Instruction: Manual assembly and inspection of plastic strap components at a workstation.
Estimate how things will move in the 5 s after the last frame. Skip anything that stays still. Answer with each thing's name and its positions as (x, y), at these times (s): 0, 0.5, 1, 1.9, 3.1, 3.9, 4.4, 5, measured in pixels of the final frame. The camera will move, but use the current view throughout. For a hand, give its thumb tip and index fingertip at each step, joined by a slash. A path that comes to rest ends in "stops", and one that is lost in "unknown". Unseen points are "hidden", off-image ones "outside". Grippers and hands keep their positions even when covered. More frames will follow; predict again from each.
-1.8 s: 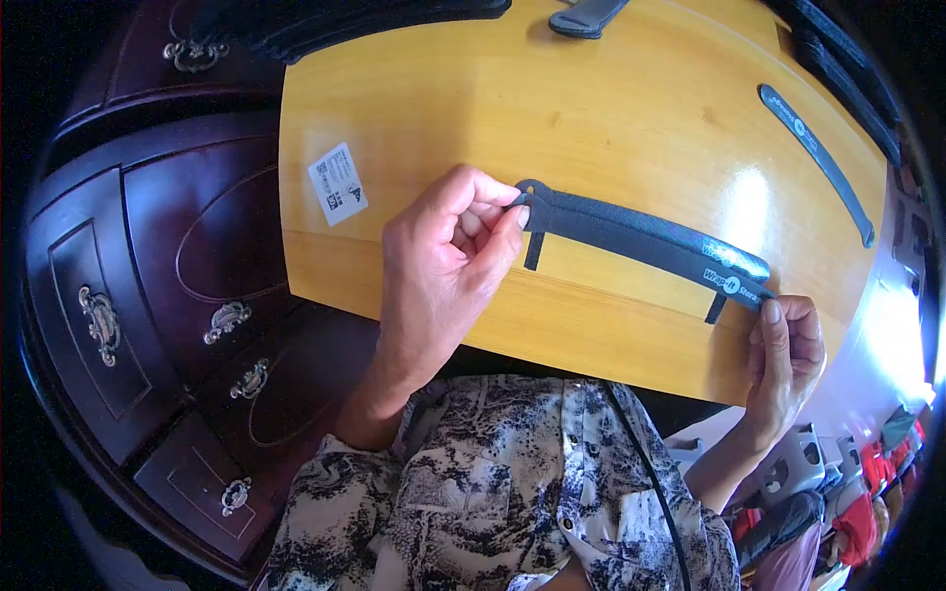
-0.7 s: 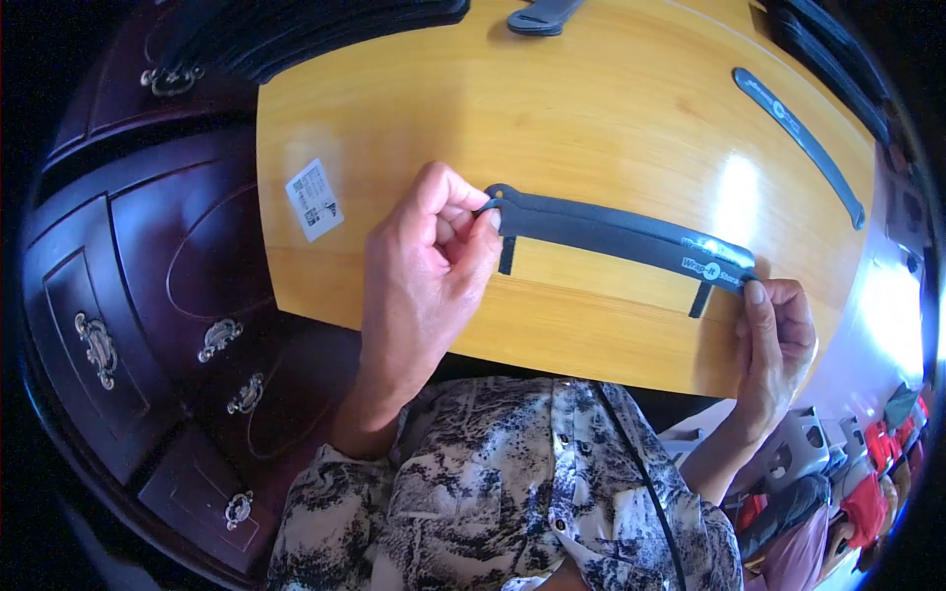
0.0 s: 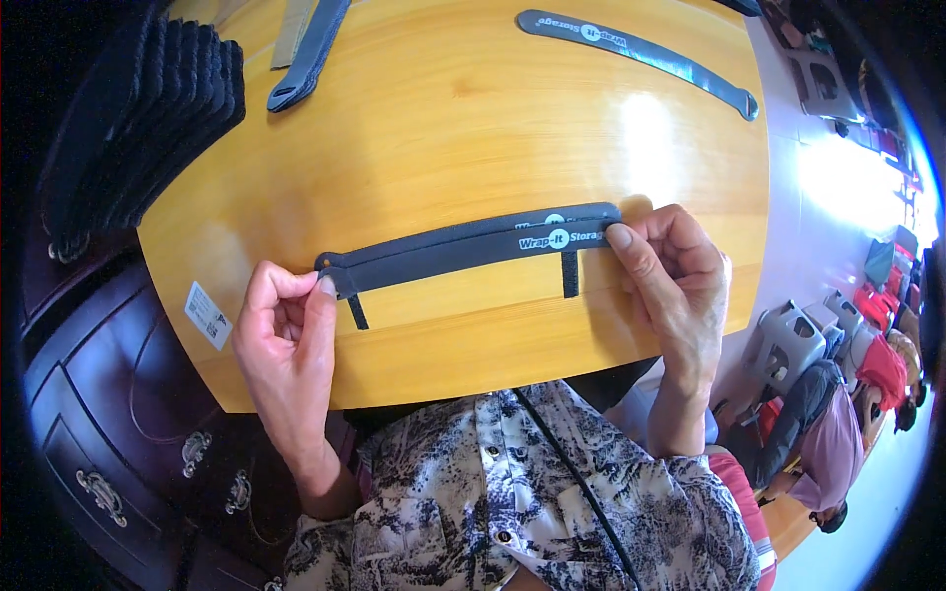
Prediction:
black Wrap-It Storage strap: (467, 250) (463, 252) (463, 253) (465, 249) (462, 251) (464, 236) (430, 247) (434, 250)
left hand: (326, 278)/(313, 300) (326, 281)/(312, 304) (331, 278)/(318, 302) (342, 278)/(323, 293) (338, 277)/(317, 286) (331, 269)/(323, 264) (383, 307)/(351, 247) (344, 291)/(318, 258)
right hand: (616, 233)/(626, 252) (611, 232)/(623, 249) (622, 224)/(629, 241) (636, 219)/(641, 235) (621, 220)/(638, 243) (623, 203)/(643, 222) (500, 303)/(469, 242) (523, 264)/(510, 225)

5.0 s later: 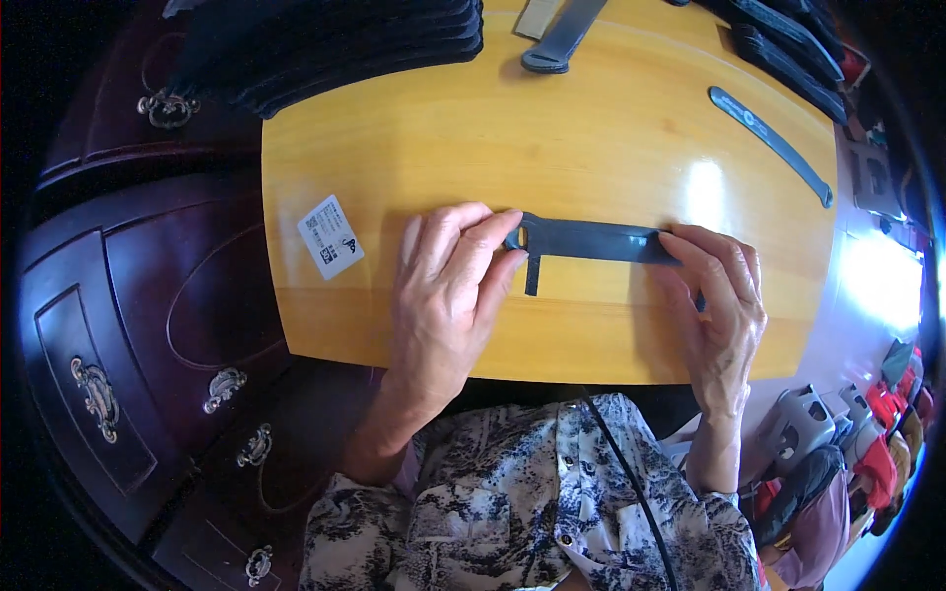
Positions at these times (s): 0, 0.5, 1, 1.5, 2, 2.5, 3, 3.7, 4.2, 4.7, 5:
black Wrap-It Storage strap: (615, 244) (606, 251) (608, 254) (605, 254) (607, 243) (619, 239) (666, 248) (663, 243) (629, 239) (596, 244) (599, 243)
left hand: (513, 256)/(512, 214) (515, 262)/(512, 229) (517, 270)/(512, 246) (514, 269)/(508, 240) (518, 257)/(514, 238) (519, 233)/(493, 190) (502, 215)/(490, 186) (491, 217)/(491, 195) (476, 226)/(474, 216) (442, 229)/(440, 223) (461, 230)/(469, 219)
right hand: (668, 278)/(674, 243) (672, 277)/(674, 246) (667, 282)/(672, 250) (667, 281)/(671, 249) (671, 264)/(677, 238) (665, 262)/(673, 236) (555, 247)/(551, 222) (528, 232)/(534, 218) (512, 247)/(510, 221) (484, 279)/(473, 261) (521, 293)/(511, 271)

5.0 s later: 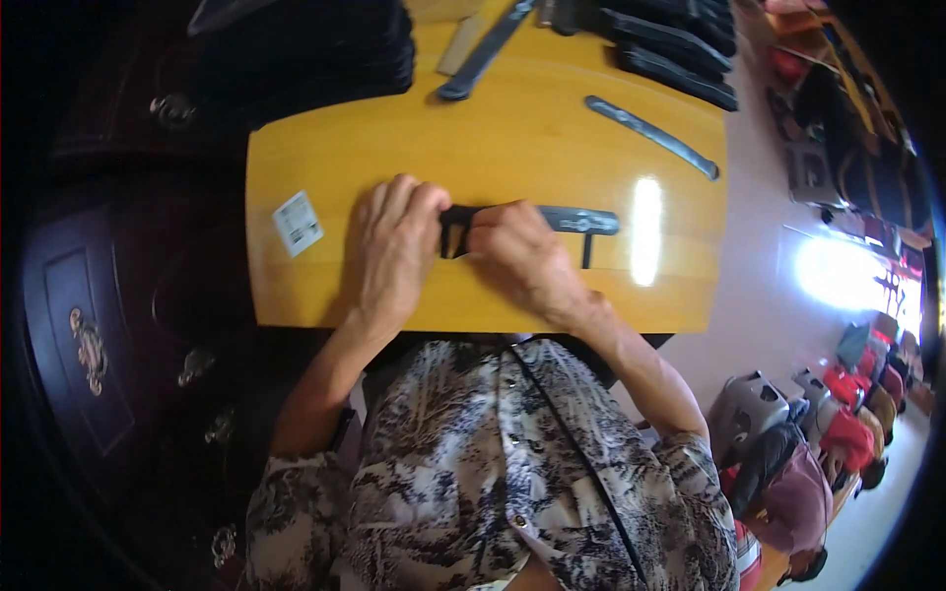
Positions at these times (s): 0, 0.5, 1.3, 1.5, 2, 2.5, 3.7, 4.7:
black Wrap-It Storage strap: (544, 220) (552, 225) (766, 391) (667, 262) (630, 301) (629, 321) (657, 293) (642, 205)
left hand: (431, 215)/(440, 204) (457, 270)/(458, 206) (449, 260)/(452, 201) (444, 257)/(445, 198) (462, 256)/(462, 196) unknown
right hand: (482, 263)/(475, 243) (479, 238)/(485, 228) (840, 340)/(843, 329) (640, 257)/(657, 234) (606, 213)/(612, 208) (603, 217)/(616, 210) (628, 200)/(630, 209) (628, 211)/(638, 189)

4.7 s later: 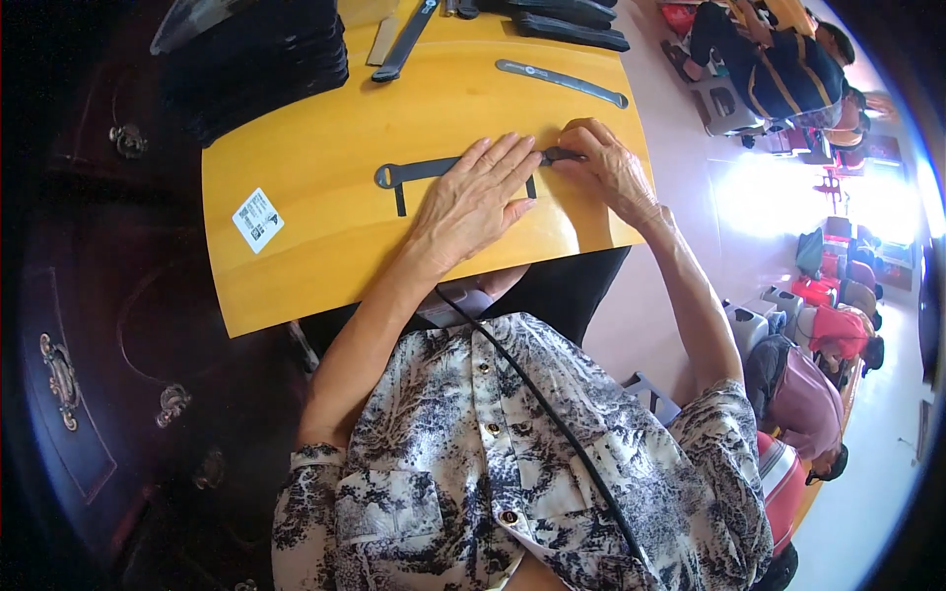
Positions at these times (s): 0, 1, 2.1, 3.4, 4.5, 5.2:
black Wrap-It Storage strap: (573, 157) (629, 294) (468, 260) (470, 229) stops
right hand: (561, 165)/(566, 143) (637, 205)/(610, 215) (582, 240)/(569, 244) (604, 222)/(604, 232) (596, 222)/(596, 234) (580, 222)/(584, 238)

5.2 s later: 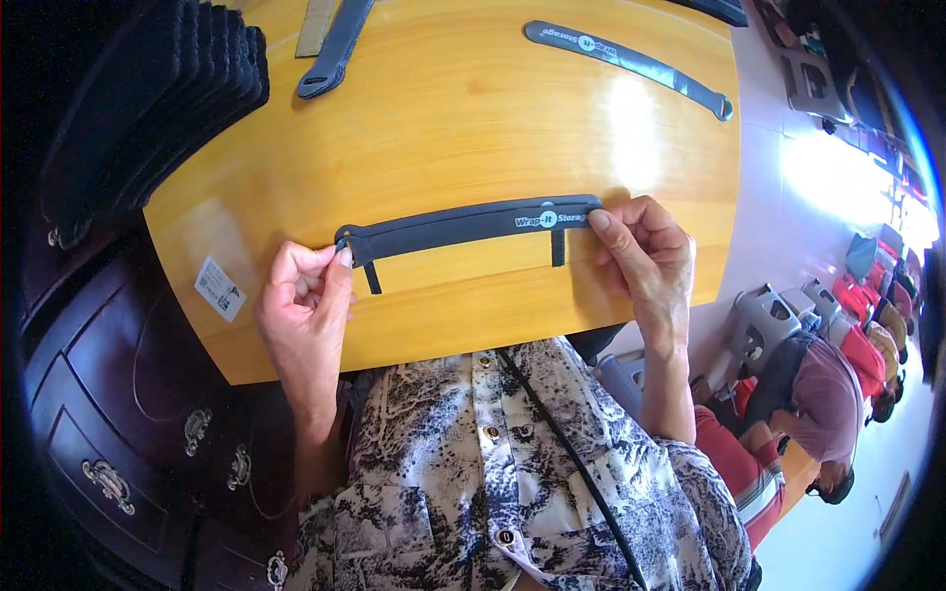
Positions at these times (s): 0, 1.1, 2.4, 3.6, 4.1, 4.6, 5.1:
black Wrap-It Storage strap: (464, 229) (451, 231) (463, 186) (455, 189) (459, 200) stops
black Wrap-It Storage strap: (636, 61) (636, 61) (636, 61) (594, 64) (608, 90) (533, 235) (446, 255)
left hand: (344, 252)/(336, 265) (337, 257)/(325, 272) (432, 259)/(412, 183) (434, 263)/(422, 193) (406, 255)/(399, 201) (444, 272)/(456, 246) (372, 265)/(374, 254)
right hand: (596, 217)/(601, 232) (582, 209)/(601, 214) (583, 175)/(595, 171) (587, 113)/(597, 68) (627, 105)/(634, 104) (556, 202)/(543, 189) (581, 218)/(572, 204)

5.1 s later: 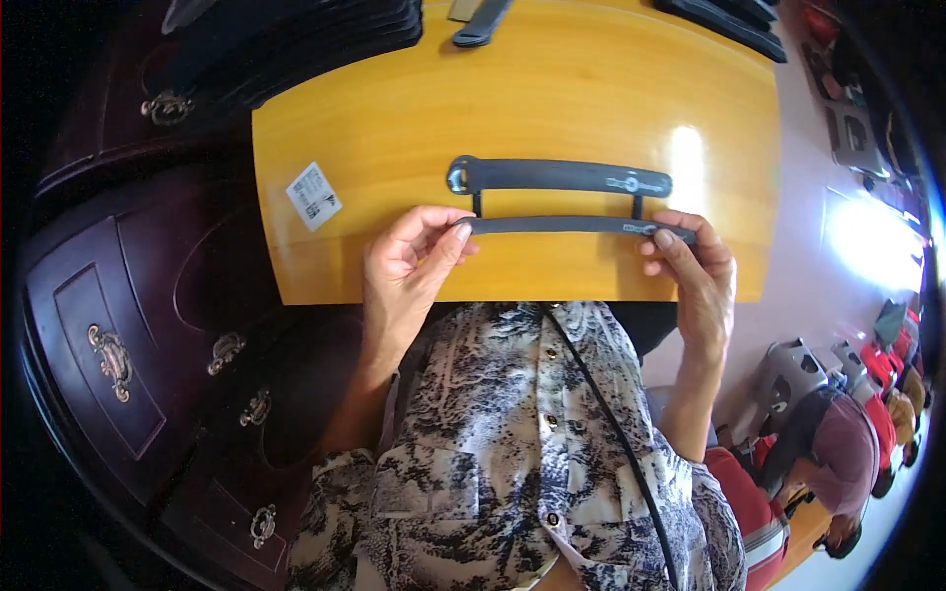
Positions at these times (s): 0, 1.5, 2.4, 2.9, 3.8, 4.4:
black Wrap-It Storage strap: (573, 223) (548, 211) (548, 205) (560, 198) (579, 196) (573, 193)
left hand: (461, 229)/(464, 219) (457, 206)/(442, 206) (458, 210)/(447, 195) (450, 205)/(442, 189) (451, 206)/(450, 200) (443, 202)/(444, 197)
right hand: (667, 230)/(660, 215) (694, 232)/(696, 243) (689, 227)/(690, 240) (680, 220)/(681, 234) (673, 216)/(678, 231) (670, 209)/(684, 215)

